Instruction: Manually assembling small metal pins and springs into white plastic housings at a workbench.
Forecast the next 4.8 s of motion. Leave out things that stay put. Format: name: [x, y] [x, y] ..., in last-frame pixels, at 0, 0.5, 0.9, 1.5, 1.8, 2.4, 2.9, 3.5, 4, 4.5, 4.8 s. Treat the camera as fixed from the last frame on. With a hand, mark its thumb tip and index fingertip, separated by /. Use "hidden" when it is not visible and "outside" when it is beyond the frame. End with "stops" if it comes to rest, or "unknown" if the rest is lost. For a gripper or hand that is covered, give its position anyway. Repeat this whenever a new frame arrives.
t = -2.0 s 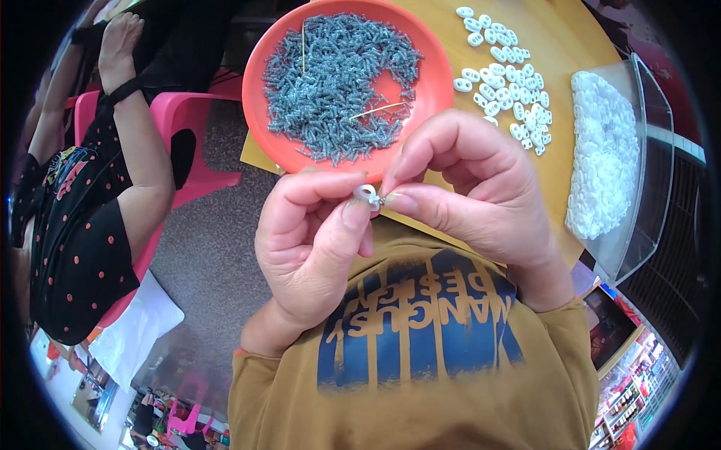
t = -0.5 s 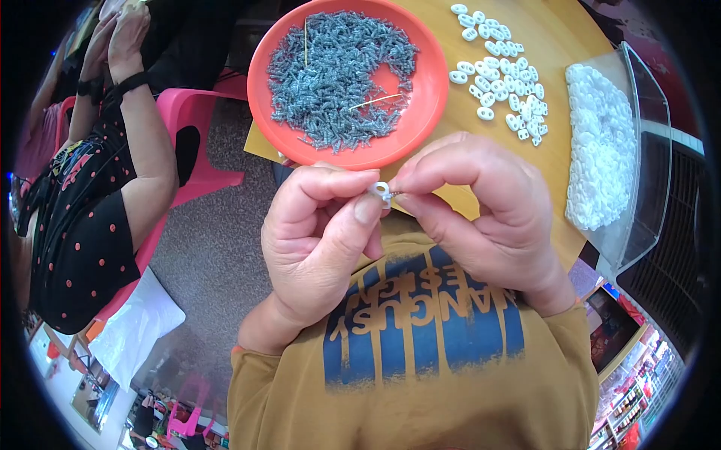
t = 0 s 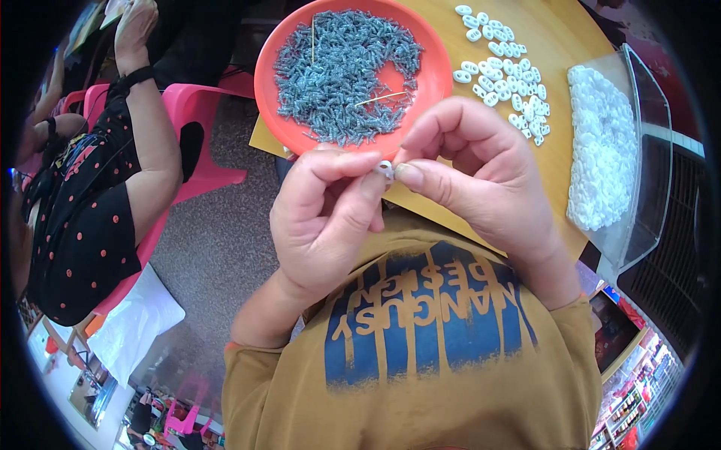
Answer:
small white plastic plunger: [384, 171] [381, 162] [367, 156] [387, 167] [393, 158] [423, 184] [444, 197] [478, 211] [493, 220] [451, 208] [444, 205]
small metal spring: [393, 173] [392, 163] [378, 159] [403, 168] [404, 161] [437, 185] [453, 200] [486, 215] [501, 225] [466, 211] [451, 205]
left hand: [377, 182]/[370, 160] [369, 168]/[368, 147] [357, 166]/[354, 144] [374, 175]/[369, 149] [388, 170]/[381, 145] [411, 191]/[407, 165] [433, 209]/[430, 176] [469, 219]/[474, 193] [485, 225]/[484, 203] [449, 218]/[449, 202] [441, 209]/[439, 195]
right hand: [407, 182]/[411, 152] [411, 170]/[409, 143] [393, 168]/[386, 132] [418, 184]/[409, 165] [416, 168]/[418, 162] [453, 199]/[447, 181] [460, 203]/[463, 197] [501, 224]/[495, 223] [505, 237]/[510, 220] [479, 221]/[472, 220] [521, 174]/[532, 157]

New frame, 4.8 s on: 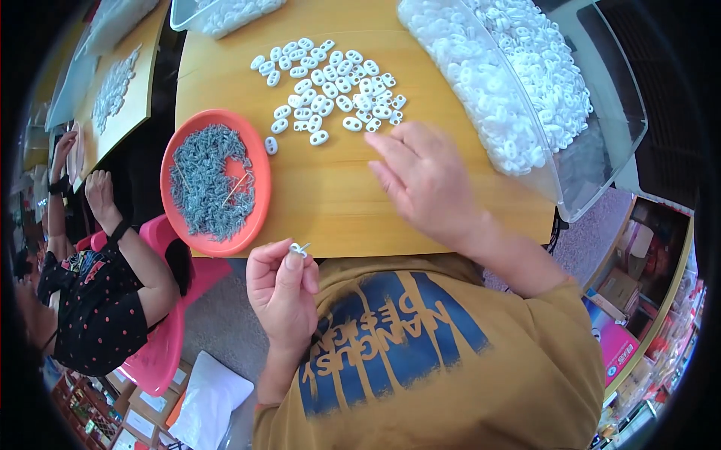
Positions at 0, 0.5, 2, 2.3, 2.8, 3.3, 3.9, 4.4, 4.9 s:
small white plastic plunger: [297, 250] [299, 248] [287, 258] [289, 256] [295, 256] [266, 254] [263, 261] [273, 273] [295, 274]
small metal spring: [305, 246] [308, 244] [295, 255] [297, 251] [304, 251] [275, 249] [272, 259] [284, 266] [304, 267]
white oval two-hole housing: [351, 124] [351, 124] [351, 124] [351, 124] [348, 118] [363, 335] [379, 326] [303, 244] [311, 246]
small white plastic plunger: [373, 125] [379, 138] hidden hidden [378, 138] stops
left hand: [293, 256]/[288, 244] [292, 252]/[288, 240] [281, 264]/[279, 251] [283, 260]/[281, 247] [290, 260]/[287, 249] [259, 264]/[258, 245] [251, 269]/[251, 242] [265, 281]/[263, 246] [290, 280]/[284, 253]
right hand: [374, 172]/[373, 148] [391, 152]/[390, 137] [357, 139]/[353, 127] [358, 130]/[359, 125] [368, 126]/[359, 113] [380, 331]/[355, 330] [391, 316]/[371, 316] [318, 235]/[310, 226] [328, 230]/[317, 228]

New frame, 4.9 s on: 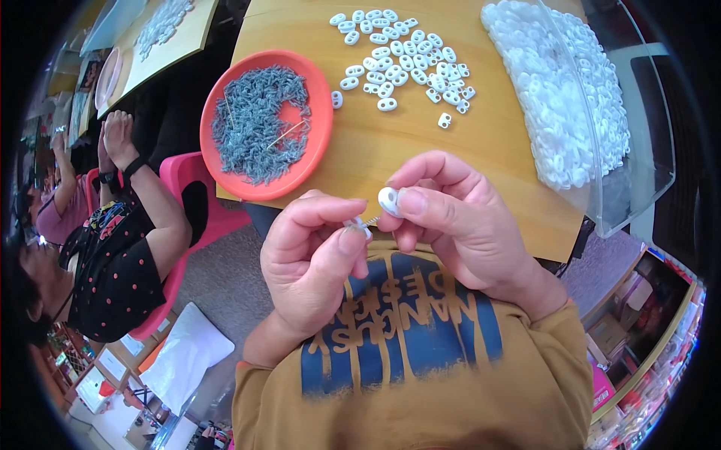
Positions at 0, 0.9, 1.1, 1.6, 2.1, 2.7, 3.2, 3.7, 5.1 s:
small white plastic plunger: [360, 227] [363, 232] [360, 229] [365, 221] [370, 227] [382, 235] [388, 237] [389, 231] [397, 251]
white oval two-hole housing: [391, 201] [386, 214] [382, 216] [378, 214] [378, 214] [387, 218] [390, 224] [390, 221] [394, 238]
left hand: [353, 233]/[354, 203] [359, 239]/[357, 217] [360, 236]/[351, 210] [360, 234]/[351, 204] [362, 237]/[354, 183] [369, 246]/[377, 194] [369, 249]/[377, 199] [373, 245]/[379, 206] [386, 266]/[378, 220]
right hand: [412, 190]/[394, 187] [405, 228]/[391, 197] [398, 232]/[389, 205] [395, 228]/[384, 207] [394, 234]/[383, 207] [396, 246]/[382, 203] [395, 246]/[384, 209] [395, 243]/[388, 210] [413, 272]/[385, 223]

